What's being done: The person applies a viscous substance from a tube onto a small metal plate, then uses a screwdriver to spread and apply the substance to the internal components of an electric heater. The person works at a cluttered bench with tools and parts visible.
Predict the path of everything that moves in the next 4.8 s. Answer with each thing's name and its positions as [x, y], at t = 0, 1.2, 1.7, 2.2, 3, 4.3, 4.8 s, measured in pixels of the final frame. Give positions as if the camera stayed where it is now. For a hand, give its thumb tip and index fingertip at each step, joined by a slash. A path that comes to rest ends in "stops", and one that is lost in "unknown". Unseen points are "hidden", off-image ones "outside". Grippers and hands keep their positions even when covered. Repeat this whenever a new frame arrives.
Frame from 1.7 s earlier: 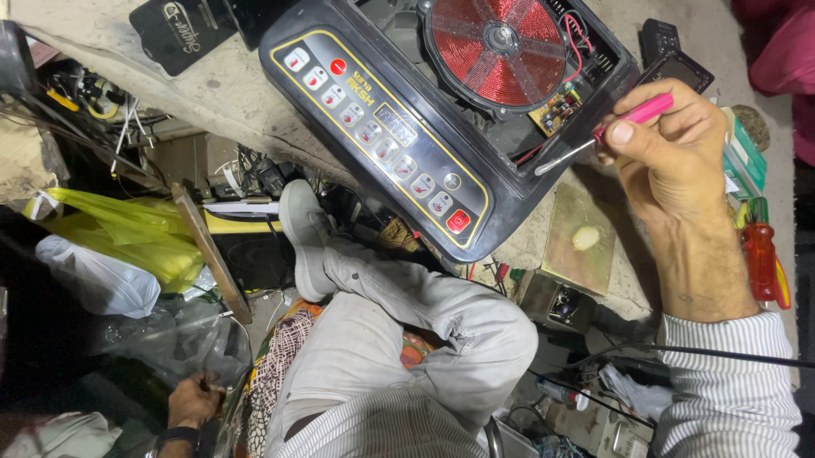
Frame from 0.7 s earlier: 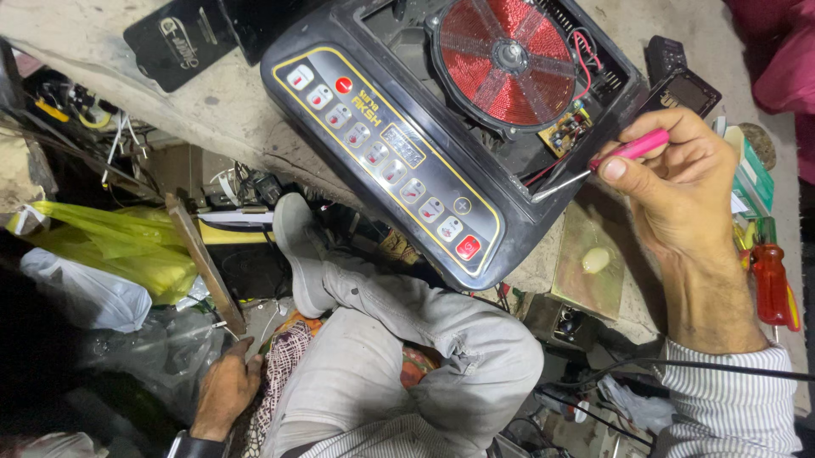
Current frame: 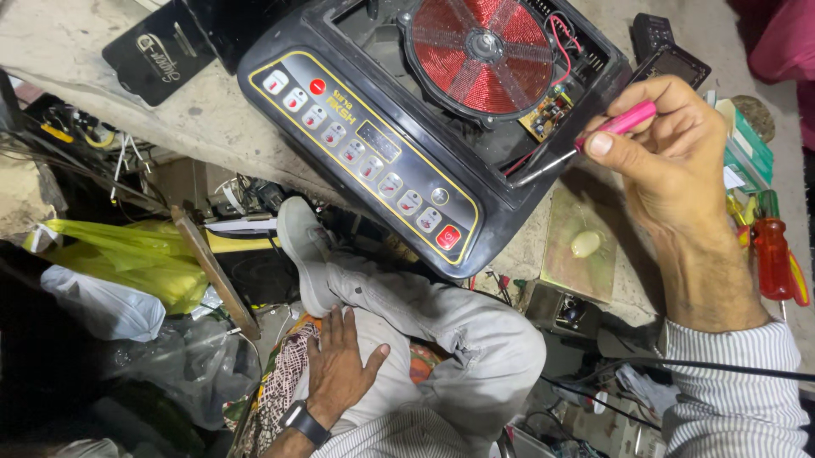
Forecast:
small pink-handled screwdriver: [585, 142] [585, 132] [592, 127] [583, 127] [606, 123] [604, 116] [613, 116]
left hand: [388, 345]/[344, 305] [383, 328]/[339, 294] [380, 327]/[336, 294] [381, 326]/[336, 291] stops
right hand: [589, 139]/[614, 113] [600, 125]/[623, 104] [603, 121]/[623, 104] [603, 116]/[624, 105] [623, 119]/[645, 105] [617, 115]/[628, 104] [614, 129]/[645, 106]

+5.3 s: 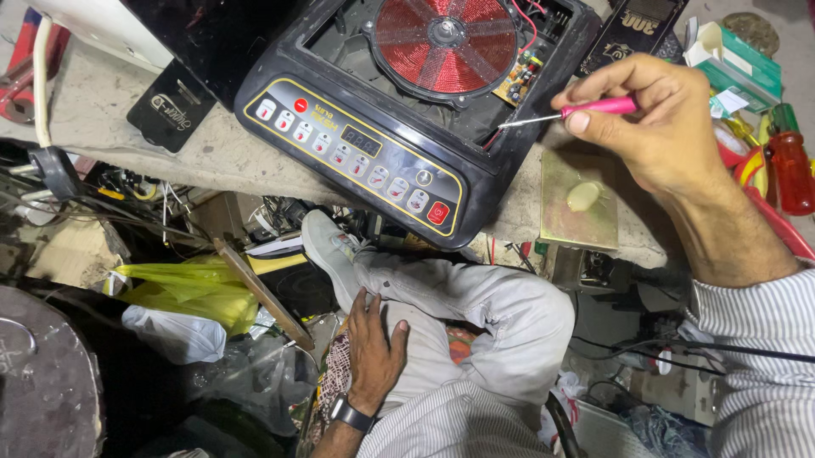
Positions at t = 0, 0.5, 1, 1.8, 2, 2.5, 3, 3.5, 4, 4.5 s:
small pink-handled screwdriver: [567, 113] [577, 127] [576, 109] [670, 160] [663, 213] [647, 224] [674, 242] [663, 224] [626, 126] [580, 127]
left hand: [408, 317]/[378, 282] [415, 309]/[386, 277] [413, 304]/[380, 276] [411, 310]/[378, 280] [433, 320]/[420, 292] [537, 288]/[549, 265] [452, 332]/[454, 311] [437, 332]/[437, 311] [436, 318]/[431, 294] [431, 312]/[426, 289]
right hand: [582, 118]/[593, 100] [577, 128]/[591, 121] [572, 124]/[583, 120] [673, 167]/[685, 155] [666, 218]/[675, 206] [660, 228]/[657, 222] [664, 251]/[671, 255] [685, 221]/[669, 227] [645, 128]/[647, 120] [587, 126]/[593, 118]

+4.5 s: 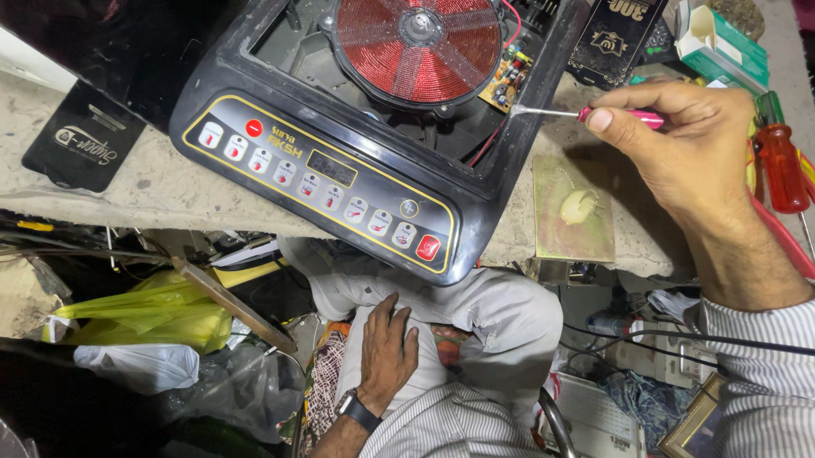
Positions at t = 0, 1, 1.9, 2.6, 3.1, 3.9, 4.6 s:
small pink-handled screwdriver: [586, 116] [592, 104] [602, 86] [592, 88] [594, 86] [598, 83] [592, 80]
right hand: [595, 115]/[602, 104] [605, 102]/[610, 95] [612, 88]/[617, 78] [598, 98]/[608, 86] [611, 80]/[602, 92] [610, 80]/[608, 79] [604, 88]/[614, 82]

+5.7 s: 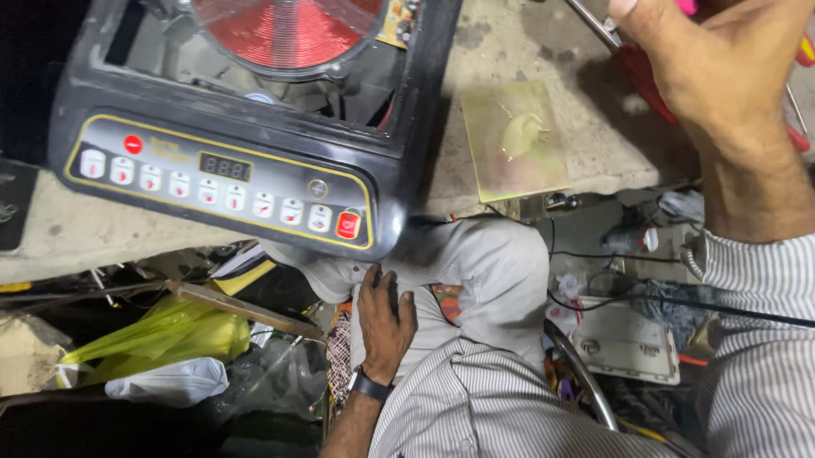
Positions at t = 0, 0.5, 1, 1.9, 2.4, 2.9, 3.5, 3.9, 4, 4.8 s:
small pink-handled screwdriver: [662, 3] [677, 129] [684, 150] [700, 190] [635, 188] [668, 163] [663, 144] [645, 15] outside outside
left hand: [412, 283]/[392, 260] [479, 310]/[461, 285] [486, 334]/[464, 311] [399, 419]/[384, 420] [379, 412]/[366, 412] [362, 391]/[348, 392] [340, 356]/[321, 353] [380, 307]/[367, 292] [412, 304]/[406, 288] [410, 288]/[406, 280]
right hand: [632, 21]/[631, 12] [699, 153]/[677, 148] [783, 179]/[744, 162] [707, 195]/[720, 187] [651, 188]/[652, 175] [673, 173]/[689, 167] [702, 132]/[674, 149] [668, 29]/[678, 12] outside outside

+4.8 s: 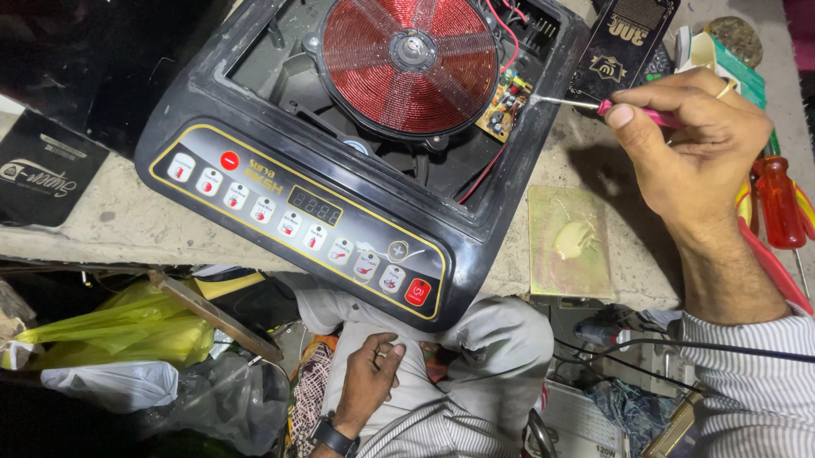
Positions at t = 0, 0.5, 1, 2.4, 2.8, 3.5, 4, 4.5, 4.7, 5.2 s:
small pink-handled screwdriver: [606, 108] [609, 101] [618, 102] [705, 119] [676, 273] [676, 288] [678, 314] [691, 293] [734, 255] [675, 93]
left hand: [405, 346]/[400, 334] [406, 344]/[402, 335] [410, 345]/[406, 336] [413, 363]/[408, 351] [417, 366]/[412, 356] [421, 370]/[416, 361] [418, 376]/[411, 364] [420, 370]/[414, 359] [422, 365]/[416, 355] [421, 358]/[415, 349]
right hand: [620, 107]/[630, 100] [621, 101]/[632, 91] [627, 108]/[634, 98] [696, 163]/[705, 144] [685, 277]/[689, 264] [694, 292]/[687, 278] [678, 326]/[698, 331] [739, 298]/[704, 292] [761, 271]/[750, 256] [691, 94]/[697, 83]

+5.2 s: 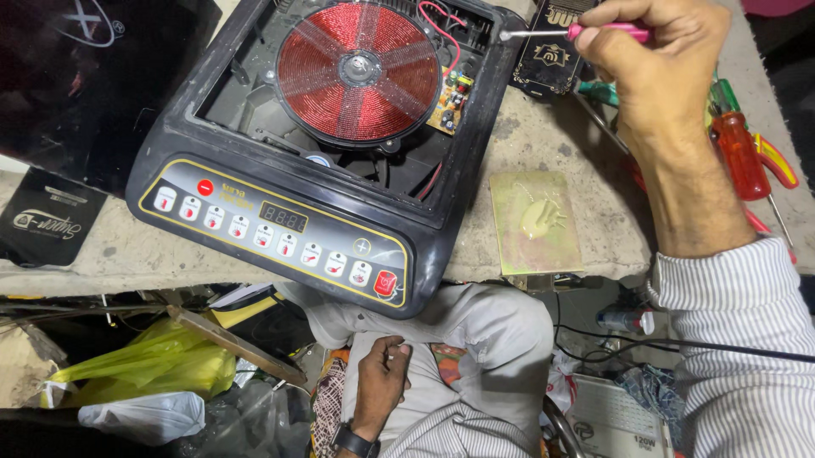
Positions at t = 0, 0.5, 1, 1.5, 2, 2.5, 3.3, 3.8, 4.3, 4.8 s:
small pink-handled screwdriver: [576, 33] [540, 36] [544, 24] [545, 17] [541, 14] [544, 31] [616, 209] [607, 230] [621, 229] [627, 226]
right hand: [590, 31]/[592, 19] [551, 35]/[549, 25] [552, 24]/[553, 23] [552, 24]/[553, 14] [545, 16]/[548, 9] [572, 48]/[553, 38] [622, 215]/[625, 199] [619, 235]/[610, 221] [622, 235]/[642, 231] [654, 216]/[635, 241]

